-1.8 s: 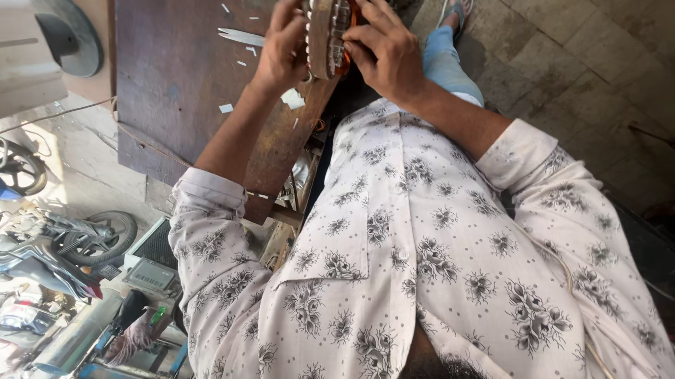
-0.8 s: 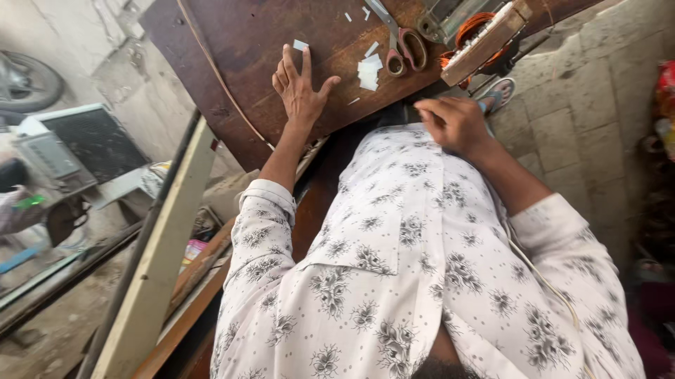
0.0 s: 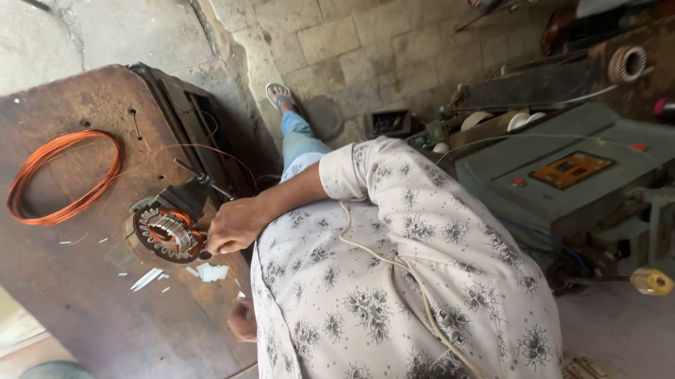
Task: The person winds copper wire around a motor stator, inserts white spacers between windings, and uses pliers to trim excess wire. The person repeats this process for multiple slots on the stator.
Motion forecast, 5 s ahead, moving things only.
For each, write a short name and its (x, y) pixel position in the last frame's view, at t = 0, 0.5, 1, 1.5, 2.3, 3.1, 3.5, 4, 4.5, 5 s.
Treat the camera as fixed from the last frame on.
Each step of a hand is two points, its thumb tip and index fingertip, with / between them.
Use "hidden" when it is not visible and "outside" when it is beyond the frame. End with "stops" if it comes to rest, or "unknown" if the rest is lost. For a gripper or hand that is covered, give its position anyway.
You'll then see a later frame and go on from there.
small white paper spacer: hidden hidden (185, 307) (174, 216) (171, 231) (169, 232) (168, 234) (162, 236) hidden hidden
left hand: (210, 293)/(188, 293) (196, 313)/(178, 309) (191, 321)/(175, 317) (150, 291)/(125, 293) (206, 247)/(180, 229) (205, 247)/(161, 224) (202, 250)/(165, 225) (159, 232)/(145, 225) (165, 225)/(157, 221) (155, 223)/(154, 239)
right hand: (224, 256)/(222, 255) (195, 296)/(177, 303) (199, 305)/(183, 303) (192, 208)/(186, 192) (188, 217)/(179, 217) (187, 224)/(180, 221) (196, 221)/(173, 227) (195, 224)/(171, 223) (184, 221)/(177, 211) (183, 210)/(162, 189)

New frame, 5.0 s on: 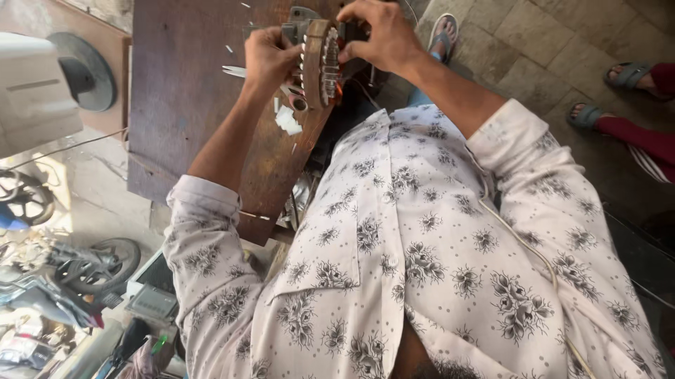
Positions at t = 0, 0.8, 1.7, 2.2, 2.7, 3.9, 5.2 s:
round motor stator: (320, 65) (320, 65) (320, 65) (320, 65) (306, 41) (299, 35) (319, 31)
metal vise handle: (372, 76) (372, 76) (372, 76) (372, 76) (372, 76) hidden outside
left hand: (303, 37)/(289, 50) (323, 83)/(328, 62) (318, 89)/(309, 65) (331, 78)/(315, 57) (319, 91)/(292, 49) (266, 27)/(286, 28) (285, 30)/(299, 41)
right hand: (341, 51)/(344, 14) (346, 60)/(352, 9) (409, 49)/(411, 41) unknown

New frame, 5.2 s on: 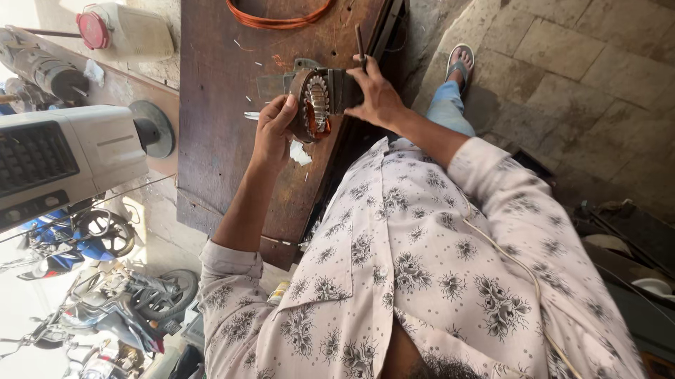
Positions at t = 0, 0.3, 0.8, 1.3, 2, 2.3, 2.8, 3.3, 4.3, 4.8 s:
round motor stator: (311, 105) (316, 104) (316, 114) (309, 107) (303, 98) (267, 71) stops
copper wire coil: (281, 11) (281, 11) (281, 11) (281, 11) (281, 11) (281, 11) (281, 11) (287, 9) outside outside
metal vise handle: (361, 51) (367, 48) (362, 125) (354, 113) hidden hidden hidden hidden hidden (308, 73)
left hand: (290, 101)/(303, 108) (296, 102)/(307, 113) (297, 97)/(307, 107) (294, 97)/(304, 109) (319, 142)/(299, 109) (314, 139)/(301, 117) (322, 134)/(308, 117) (316, 151)/(298, 131) (303, 181)/(289, 158) (440, 145)/(454, 117)
right hand: (351, 113)/(354, 73) (357, 113)/(356, 71) (363, 135)/(364, 127) (356, 123)/(368, 86) (345, 134)/(344, 95) (322, 141)/(316, 121) (334, 133)/(333, 125) (277, 3)/(284, 1) outside outside

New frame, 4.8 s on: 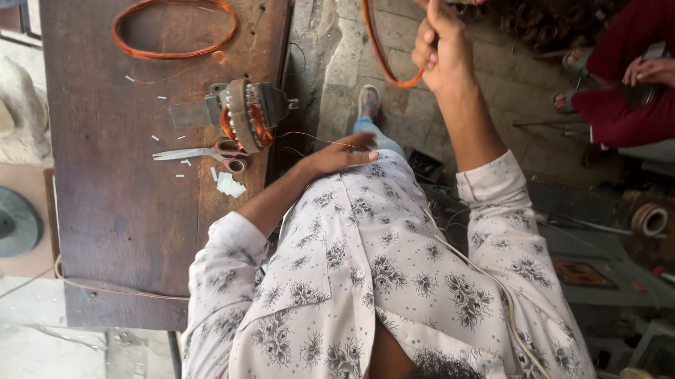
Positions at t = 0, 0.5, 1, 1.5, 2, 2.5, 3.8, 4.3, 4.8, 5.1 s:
copper wire coil: (392, 42) (374, 97) (372, 89) (359, 96) (324, 100) (319, 121) (296, 130) (264, 139) (297, 123) (282, 145)
left hand: (376, 158)/(378, 136) (311, 83)/(332, 76) (310, 117)/(330, 99) (323, 119)/(329, 106) (292, 111)/(307, 120) (267, 120)/(274, 136) (250, 154)/(261, 168) (217, 159)/(226, 155) (227, 134)/(226, 117) (227, 135)/(221, 125)
right hand: (436, 3)/(425, 14) (390, 86)/(380, 89) (414, 59)/(410, 43) (397, 70)/(392, 46) (337, 50)/(342, 34) (333, 99)/(327, 94) (296, 202)/(245, 154) (265, 160)/(263, 125) (263, 139)/(259, 104) (252, 128)/(248, 100)

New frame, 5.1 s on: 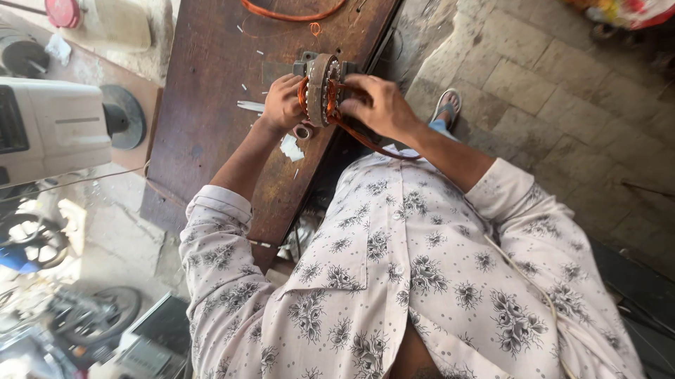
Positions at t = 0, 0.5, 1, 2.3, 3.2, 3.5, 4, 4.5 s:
copper wire coil: (364, 131) (350, 125) (348, 126) (364, 89) (369, 89) (372, 87) (367, 88) (384, 90)
left hand: (315, 108)/(313, 98) (311, 99)/(310, 91) (308, 99)/(310, 94) (296, 93)/(305, 68) (318, 90)/(316, 78) (317, 88)/(318, 74) (319, 83)/(311, 55) (310, 76)/(316, 51)
right hand: (341, 110)/(345, 80) (348, 104)/(345, 97) (346, 106)/(348, 100) (356, 78)/(350, 73) (351, 78)/(353, 76) (353, 79)/(354, 73) (360, 78)/(364, 73) (400, 81)/(400, 78)

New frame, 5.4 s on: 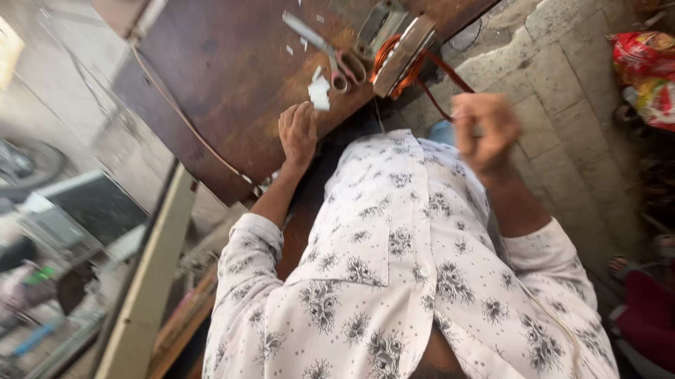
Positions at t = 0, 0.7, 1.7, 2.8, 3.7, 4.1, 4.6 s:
metal scissors: (329, 51) (329, 51) (329, 51) (377, 51) (378, 103) (375, 104) (368, 61)
small white paper spacer: hidden (343, 128) (352, 111) (377, 85) (368, 86) (362, 84) hidden
left hand: (317, 112)/(309, 102) (346, 137)/(346, 124) (358, 119)/(358, 108) (371, 95)/(370, 80) (364, 88)/(365, 81) (357, 89)/(358, 81) (357, 124)/(355, 96)
right hand: (458, 109)/(458, 105) (392, 140)/(394, 129) (350, 109)/(345, 106) (386, 83)/(390, 50) (382, 153)/(382, 96) (383, 144)/(380, 96) (367, 135)/(361, 118)

